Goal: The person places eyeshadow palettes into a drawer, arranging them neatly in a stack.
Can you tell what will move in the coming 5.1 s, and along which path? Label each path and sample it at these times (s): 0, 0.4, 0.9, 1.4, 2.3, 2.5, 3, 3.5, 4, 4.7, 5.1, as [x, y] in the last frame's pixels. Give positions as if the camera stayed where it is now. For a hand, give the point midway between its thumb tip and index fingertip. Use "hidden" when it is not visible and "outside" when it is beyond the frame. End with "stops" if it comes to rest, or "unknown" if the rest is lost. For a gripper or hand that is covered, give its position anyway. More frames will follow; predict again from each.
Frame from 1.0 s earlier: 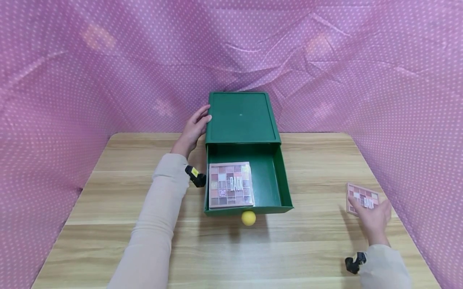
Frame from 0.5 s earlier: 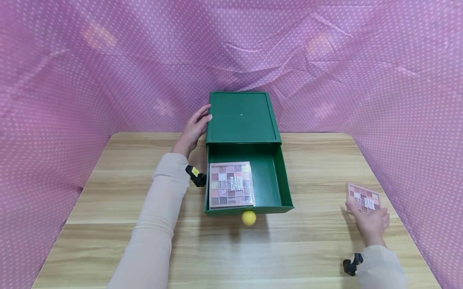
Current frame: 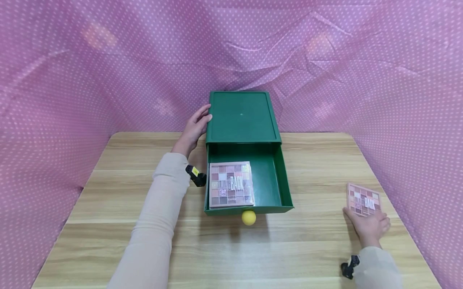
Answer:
pink eyeshadow palette: [364, 200] [364, 200] [364, 200] [362, 198] [352, 178] [350, 171] [341, 154] [324, 142] [302, 142] [268, 156] [254, 162]
right hand: [363, 212] [364, 213] [366, 212] [363, 208] [354, 188] [351, 182] [342, 164] [329, 153] [308, 155] [280, 165] [267, 170]

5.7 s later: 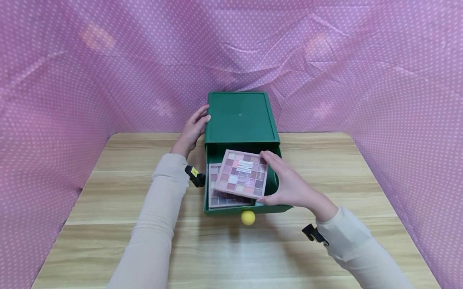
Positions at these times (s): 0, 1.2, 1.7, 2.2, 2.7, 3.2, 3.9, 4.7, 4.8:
pink eyeshadow palette: [242, 173] [232, 187] stops
right hand: [256, 176] [245, 185] [243, 183] [248, 174] [248, 195] [240, 235] [235, 250] [238, 229] [239, 227]

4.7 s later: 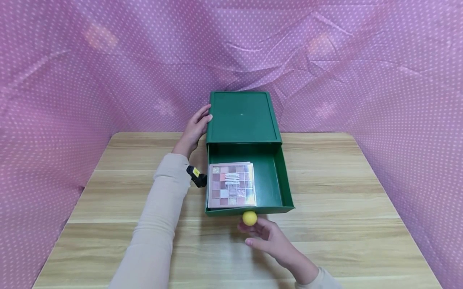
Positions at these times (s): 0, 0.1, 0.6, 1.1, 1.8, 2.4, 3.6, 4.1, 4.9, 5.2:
pink eyeshadow palette: [231, 185] [231, 185] [231, 185] [231, 183] [231, 170] [230, 155] hidden hidden hidden hidden
green drawer with yellow knob: [250, 181] [250, 181] [250, 181] [249, 180] [248, 173] [246, 165] [245, 154] [244, 150] stops
right hand: [239, 229] [240, 227] [240, 220] [240, 218] [239, 204] [239, 182] [236, 164] [235, 157] [235, 159] [227, 170]

